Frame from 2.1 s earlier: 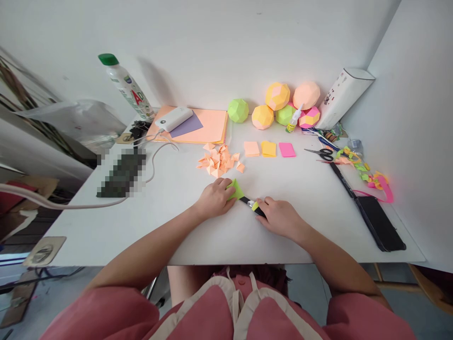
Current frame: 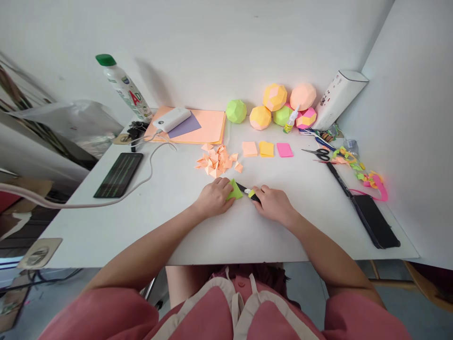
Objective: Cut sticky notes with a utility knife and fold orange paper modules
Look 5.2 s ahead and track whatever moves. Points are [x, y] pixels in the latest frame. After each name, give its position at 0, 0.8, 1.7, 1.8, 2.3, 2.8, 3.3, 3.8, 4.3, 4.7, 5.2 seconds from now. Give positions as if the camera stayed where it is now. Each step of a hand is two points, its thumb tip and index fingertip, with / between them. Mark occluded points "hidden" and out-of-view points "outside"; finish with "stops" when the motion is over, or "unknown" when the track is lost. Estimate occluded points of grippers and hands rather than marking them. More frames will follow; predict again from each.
black and yellow utility knife: [256, 197] [259, 198] [265, 199] [265, 200] [265, 200] [271, 201] [269, 207] [265, 209] [260, 209] stops
right hand: [253, 200]/[253, 187] [258, 200]/[255, 188] [265, 203]/[260, 192] [264, 204]/[259, 192] [264, 204]/[259, 191] [271, 205]/[264, 193] [269, 212]/[261, 200] [265, 214]/[261, 201] [260, 214]/[258, 202] [260, 212]/[258, 200] [259, 210]/[257, 197]

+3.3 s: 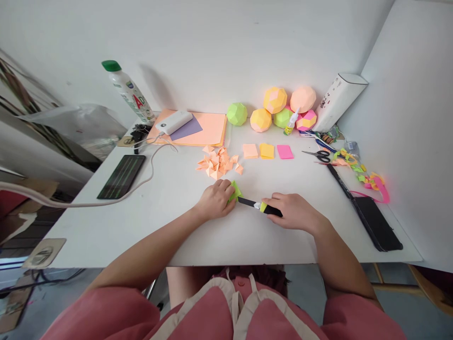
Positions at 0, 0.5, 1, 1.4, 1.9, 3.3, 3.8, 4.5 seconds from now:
black and yellow utility knife: [270, 210] [266, 211] [261, 211] [261, 211] [261, 209] [253, 198] [256, 197] [264, 199]
right hand: [270, 214]/[262, 202] [266, 216]/[262, 204] [261, 216]/[259, 204] [260, 215]/[258, 202] [260, 212]/[258, 199] [253, 201]/[253, 189] [255, 200]/[253, 189] [264, 202]/[260, 190]

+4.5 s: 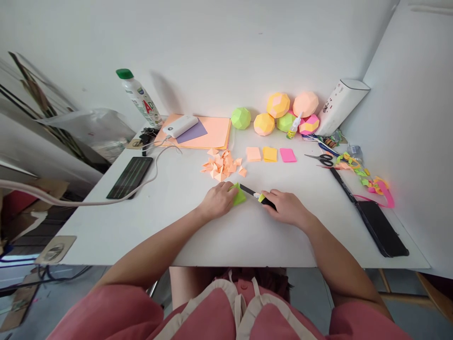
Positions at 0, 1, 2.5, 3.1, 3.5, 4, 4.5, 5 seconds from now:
black and yellow utility knife: [267, 201] [272, 204] [267, 204] [263, 206] [271, 203] [269, 205] [273, 209] [274, 211]
right hand: [266, 205]/[263, 192] [272, 208]/[267, 197] [267, 208]/[262, 194] [263, 210]/[258, 196] [271, 207]/[266, 196] [269, 209]/[264, 196] [273, 212]/[266, 203] [275, 215]/[264, 207]

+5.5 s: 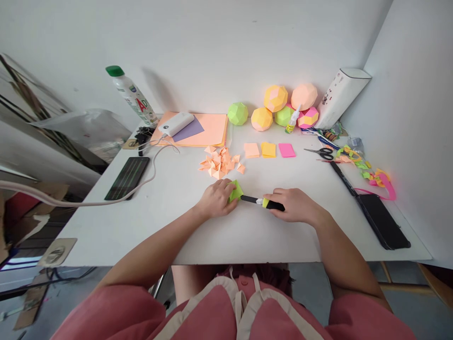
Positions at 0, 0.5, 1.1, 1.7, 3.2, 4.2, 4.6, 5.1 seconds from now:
black and yellow utility knife: [272, 205] [270, 204] [272, 205] [273, 206] [271, 209] [261, 212] [261, 209] [258, 205]
right hand: [272, 209]/[263, 199] [270, 208]/[262, 198] [273, 210]/[263, 199] [273, 211]/[263, 201] [272, 212]/[263, 202] [261, 215]/[259, 202] [260, 212]/[258, 199] [258, 208]/[256, 195]

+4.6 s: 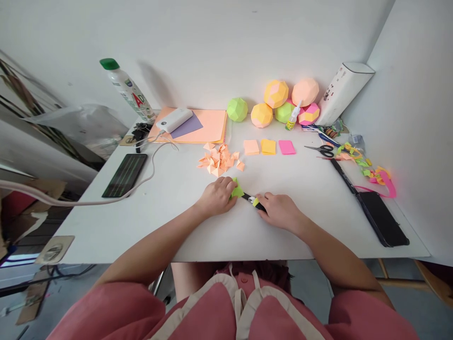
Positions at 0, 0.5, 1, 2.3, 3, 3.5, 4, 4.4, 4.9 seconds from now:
black and yellow utility knife: [260, 207] [258, 203] [254, 197] [257, 195] [259, 197] stops
right hand: [259, 209]/[257, 196] [258, 205]/[256, 192] [254, 201]/[253, 188] [256, 198]/[255, 187] [257, 200]/[255, 187] stops

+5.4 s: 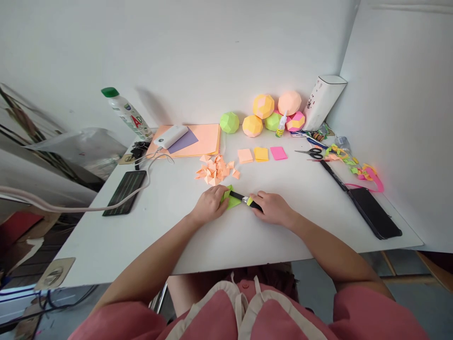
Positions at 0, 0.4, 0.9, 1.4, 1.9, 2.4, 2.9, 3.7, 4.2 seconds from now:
black and yellow utility knife: [255, 205] [256, 204] [266, 201] [270, 205] [270, 207] [268, 207] [267, 208] [263, 215] [259, 224]
left hand: [227, 199]/[230, 192] [226, 199]/[231, 197] [234, 206]/[230, 197] [233, 205]/[230, 198] [232, 205]/[229, 198] [232, 204]/[230, 198] stops
right hand: [254, 209]/[250, 196] [255, 207]/[251, 195] [266, 207]/[256, 199] [270, 214]/[258, 207] [270, 214]/[258, 207] [268, 215]/[257, 207] [267, 215]/[256, 206] [262, 221]/[253, 206] [256, 227]/[250, 210]

